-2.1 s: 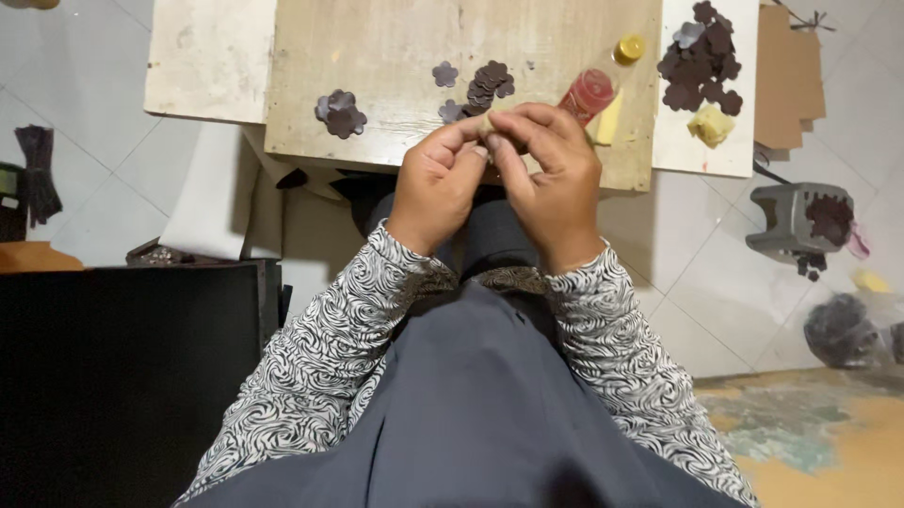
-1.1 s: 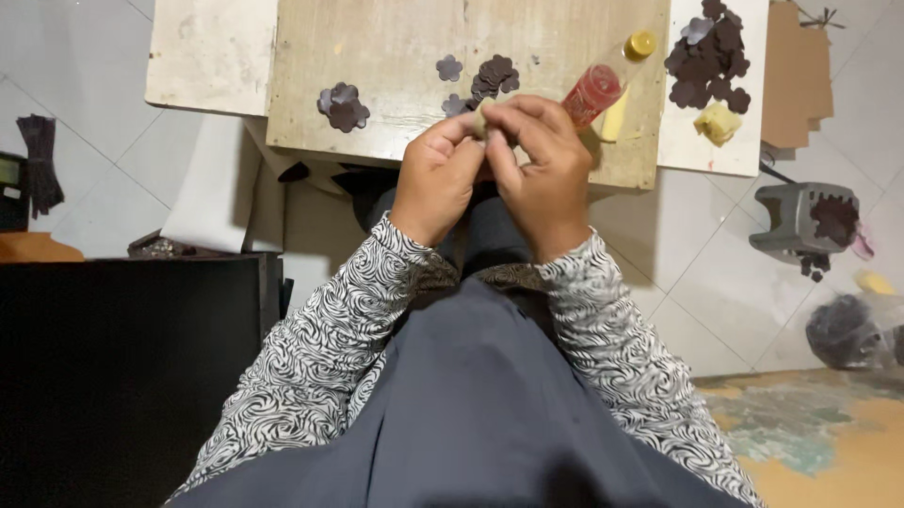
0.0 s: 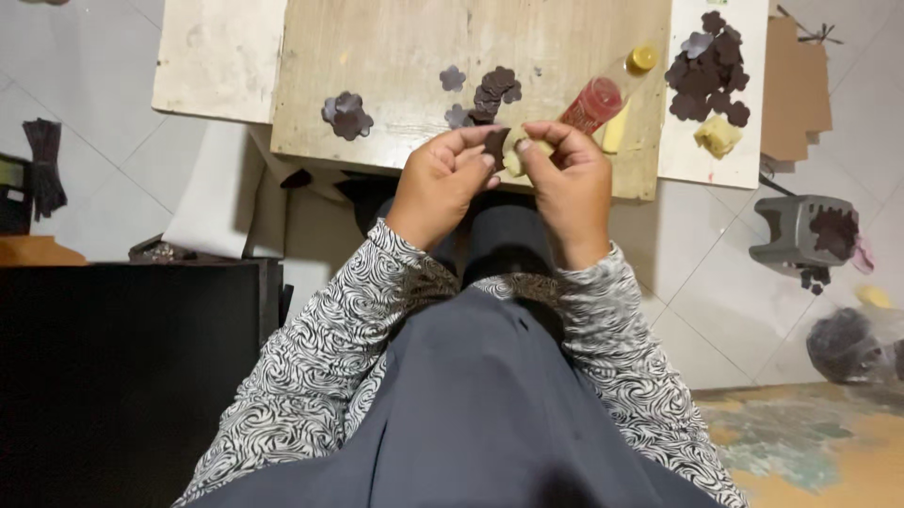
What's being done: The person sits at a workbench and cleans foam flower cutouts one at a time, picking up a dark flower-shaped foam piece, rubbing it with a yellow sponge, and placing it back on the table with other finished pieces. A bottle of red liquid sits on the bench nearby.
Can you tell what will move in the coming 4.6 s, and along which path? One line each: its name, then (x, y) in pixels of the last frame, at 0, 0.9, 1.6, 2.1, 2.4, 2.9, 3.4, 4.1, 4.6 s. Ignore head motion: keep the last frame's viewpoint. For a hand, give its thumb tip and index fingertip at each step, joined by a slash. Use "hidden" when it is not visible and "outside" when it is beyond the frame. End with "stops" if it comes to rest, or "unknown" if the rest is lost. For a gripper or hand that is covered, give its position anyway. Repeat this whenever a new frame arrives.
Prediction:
small yellow sponge: (520, 157) (540, 141) (523, 144) (488, 154) (499, 155) (501, 149) (485, 142) (497, 167) (503, 145)
dark foam flower cutout: (496, 145) (490, 148) (497, 149) (485, 143) (480, 139) (468, 132) (471, 144) (477, 150) (481, 154)
left hand: (489, 158)/(500, 132) (470, 152)/(484, 141) (481, 154)/(493, 122) (474, 145)/(489, 111) (471, 151)/(477, 115) (445, 138)/(441, 100) (463, 142)/(466, 100) (488, 170)/(499, 139) (474, 166)/(487, 136)
right hand: (527, 140)/(530, 125) (549, 132)/(549, 114) (529, 141)/(528, 121) (507, 164)/(508, 143) (518, 149)/(512, 131) (505, 168)/(500, 148) (499, 168)/(493, 143) (509, 157)/(505, 138) (517, 149)/(511, 127)

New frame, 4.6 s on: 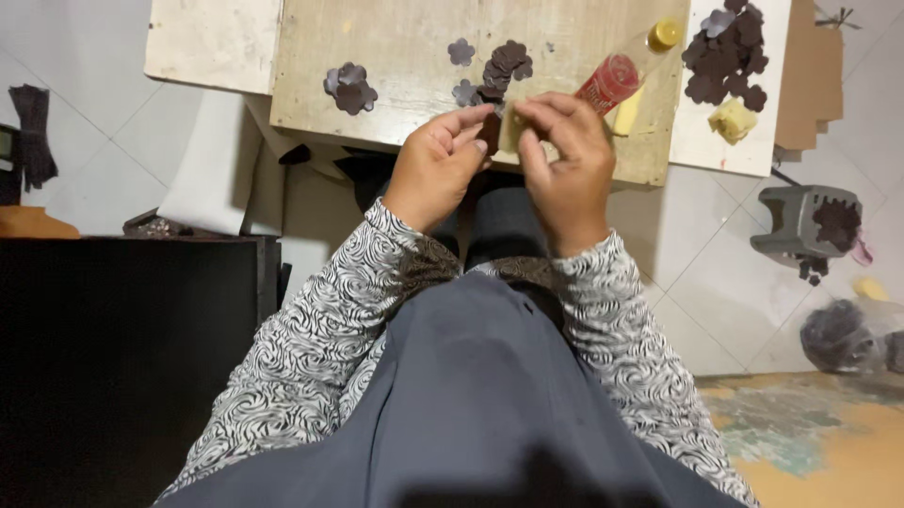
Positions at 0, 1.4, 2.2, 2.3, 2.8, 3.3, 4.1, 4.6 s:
small yellow sponge: (513, 124) (514, 158) (507, 151) (512, 160) (497, 193) (522, 154) (504, 139) (486, 124)
dark foam flower cutout: (490, 133) (350, 78) stops
dark foam flower cutout: (465, 93) (465, 93) (465, 93) (465, 93) (466, 97) (470, 116) (460, 126) (450, 135)
left hand: (481, 145)/(495, 114) (359, 75)/(339, 60) (492, 164)/(478, 153) (473, 152)/(462, 139) (463, 99)/(454, 81) (455, 125)/(462, 109) (461, 143)/(482, 114) (445, 144)/(466, 127)
right hand: (528, 128)/(523, 105) (532, 149)/(520, 135) (516, 152)/(506, 137) (518, 157)/(512, 149) (499, 186)/(489, 182) (523, 157)/(530, 146) (497, 151)/(474, 121) (508, 144)/(487, 125)

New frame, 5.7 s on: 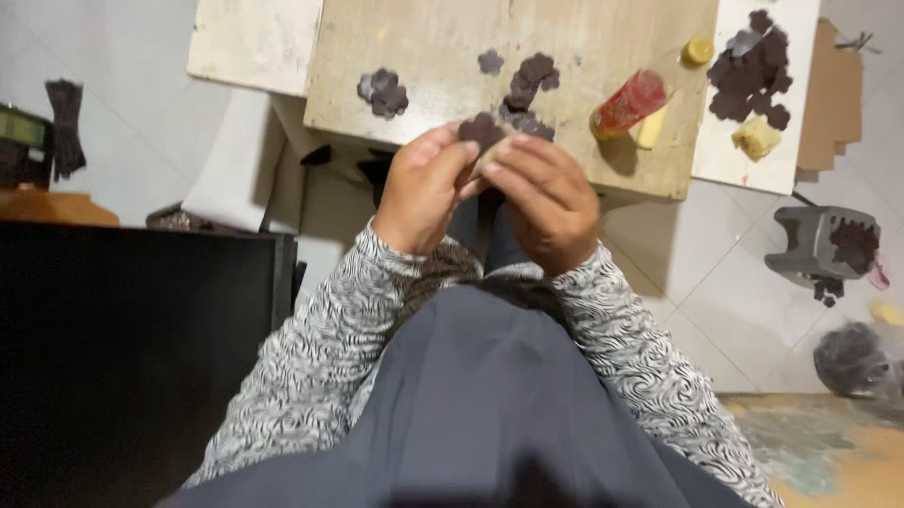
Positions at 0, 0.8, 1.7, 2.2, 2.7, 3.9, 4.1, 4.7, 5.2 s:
small yellow sponge: (492, 155) (514, 154) (523, 131) (518, 128) (513, 125) (504, 133) stops
dark foam flower cutout: (480, 134) (489, 148) (487, 153) (488, 135) (487, 156) (494, 173) (491, 163) (480, 131) (497, 155)
left hand: (474, 144)/(501, 133) (484, 155)/(499, 140) (468, 161)/(488, 144) (467, 143)/(493, 131) (471, 158)/(493, 142) (483, 179)/(499, 164) (485, 172)/(503, 153) (466, 149)/(484, 149) (492, 155)/(498, 121)
right hand: (515, 169)/(497, 153) (527, 150)/(519, 130) (536, 149)/(522, 119) (501, 175)/(488, 164) (520, 147)/(506, 121) (520, 159)/(500, 137) (515, 169)/(493, 153) (514, 169)/(494, 150) (522, 155)/(525, 131)

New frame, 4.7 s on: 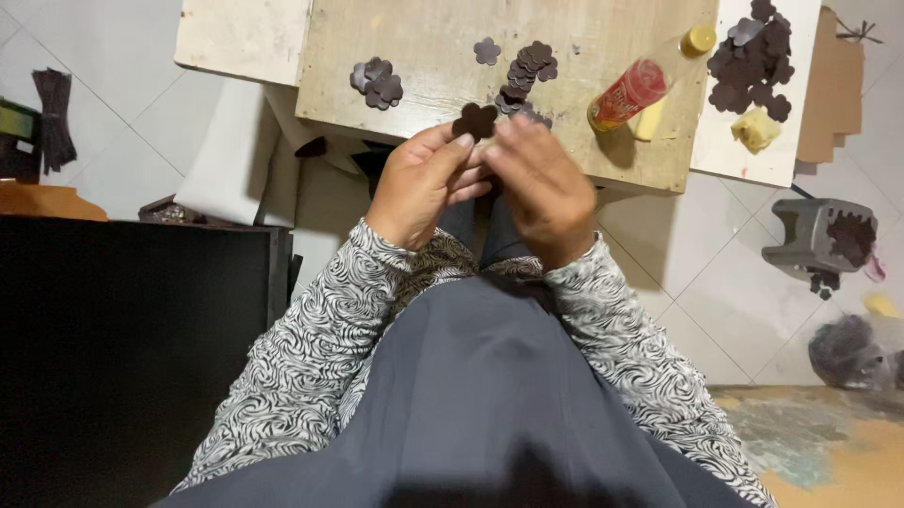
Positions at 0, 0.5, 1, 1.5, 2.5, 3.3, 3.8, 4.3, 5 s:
small yellow sponge: (502, 126) (505, 126) (512, 123) (471, 150) (503, 147) (516, 146) (524, 146) (499, 167) (505, 156)
dark foam flower cutout: (476, 123) (495, 147) (493, 140) (487, 146) (475, 156) (478, 164) (478, 158) (481, 158) (477, 166)
left hand: (462, 141)/(480, 141) (488, 148)/(495, 112) (482, 147)/(497, 125) (481, 157)/(496, 132) (464, 153)/(469, 122) (464, 161)/(478, 151) (461, 155)/(474, 140) (480, 170)/(482, 128) (470, 176)/(488, 163)
right hand: (510, 162)/(490, 142) (518, 147)/(522, 123) (529, 150)/(523, 122) (495, 164)/(489, 148) (508, 159)/(505, 150) (506, 163)/(503, 139) (531, 152)/(527, 131) (506, 169)/(504, 158) (513, 160)/(507, 140)

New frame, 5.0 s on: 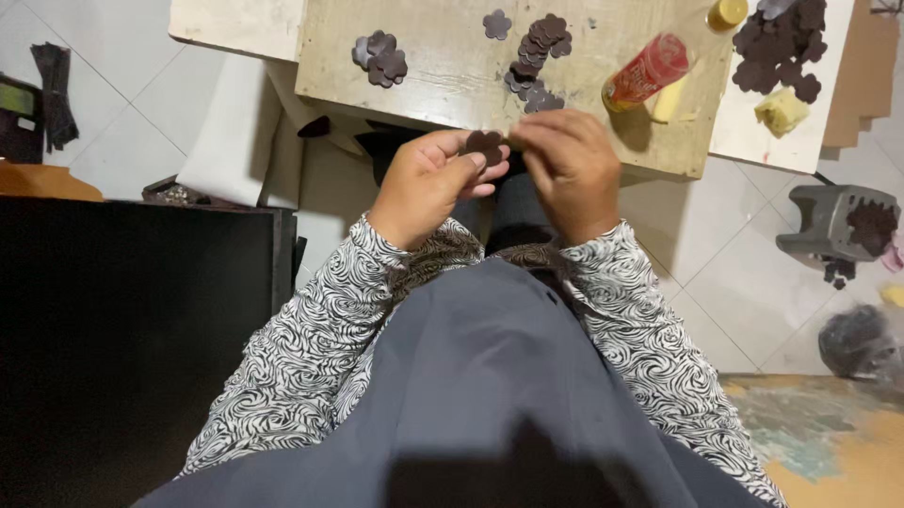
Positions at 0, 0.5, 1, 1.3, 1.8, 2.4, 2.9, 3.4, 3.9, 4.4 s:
small yellow sponge: (514, 138) (519, 138) (530, 127) (480, 147) hidden hidden (496, 140) (530, 185) (518, 187) (561, 172)
dark foam flower cutout: (484, 148) (488, 155) (491, 153) (494, 155) (500, 159) (460, 135) (470, 144) (382, 53) stops
left hand: (478, 159)/(496, 146) (477, 169)/(496, 150) (480, 169)/(498, 151) (479, 160)/(506, 150) (478, 165)/(506, 146) (431, 122)/(470, 127) (448, 131)/(469, 141) (403, 63)/(360, 33) (473, 111)/(454, 55) (504, 83)/(502, 44)
right hand: (523, 143)/(517, 122) (528, 143)/(525, 118) (547, 141)/(538, 115) (499, 165)/(489, 140) (524, 142)/(516, 120) (476, 189)/(471, 171) (513, 156)/(508, 136) (531, 185)/(536, 164) (520, 188)/(521, 165) (566, 169)/(566, 161)

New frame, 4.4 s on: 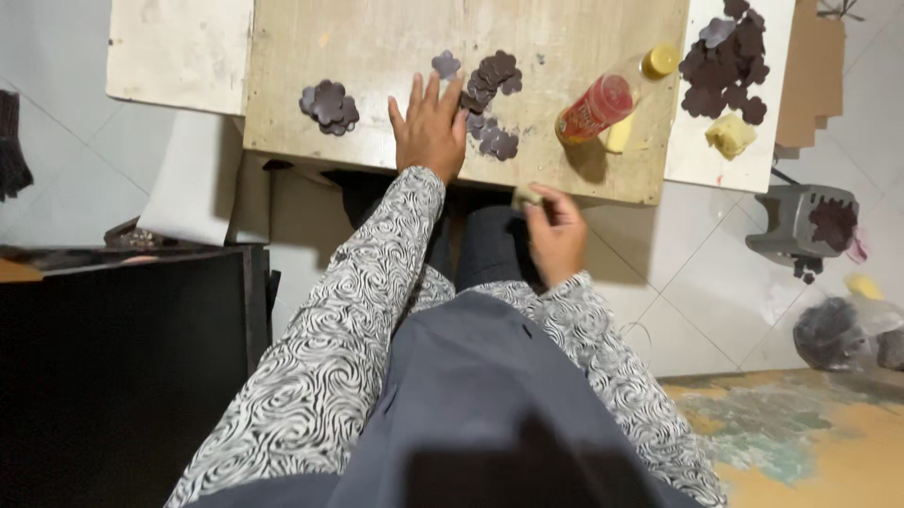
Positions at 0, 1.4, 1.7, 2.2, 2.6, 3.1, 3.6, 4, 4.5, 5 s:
small yellow sponge: (527, 198) (701, 64) hidden hidden hidden hidden (639, 61) (534, 148) (508, 153) (474, 160)
dark foam flower cutout: hidden (468, 101) (466, 103) (465, 102) (459, 105) (460, 105) (429, 110) (463, 104) hidden hidden
plastic bottle with red label and yellow cap: (609, 99) (614, 104) (645, 77) (650, 78) (619, 89) (605, 95) stops
left hand: (465, 112)/(460, 74) (473, 104)/(460, 84) (471, 105)/(459, 87) (468, 108)/(456, 91) (461, 111)/(450, 94) (463, 110)/(451, 95) (433, 110)/(420, 95) (449, 106)/(454, 97) (473, 170)/(495, 156) (474, 166)/(498, 152)
right hand: (531, 195)/(531, 187) (703, 57)/(731, 24) (726, 86)/(703, 90) (693, 97)/(679, 88) (675, 43)/(698, 8) (638, 64)/(640, 40) (637, 71)/(648, 40) (536, 144)/(543, 109) (484, 171)/(468, 150) (508, 177)/(492, 149)

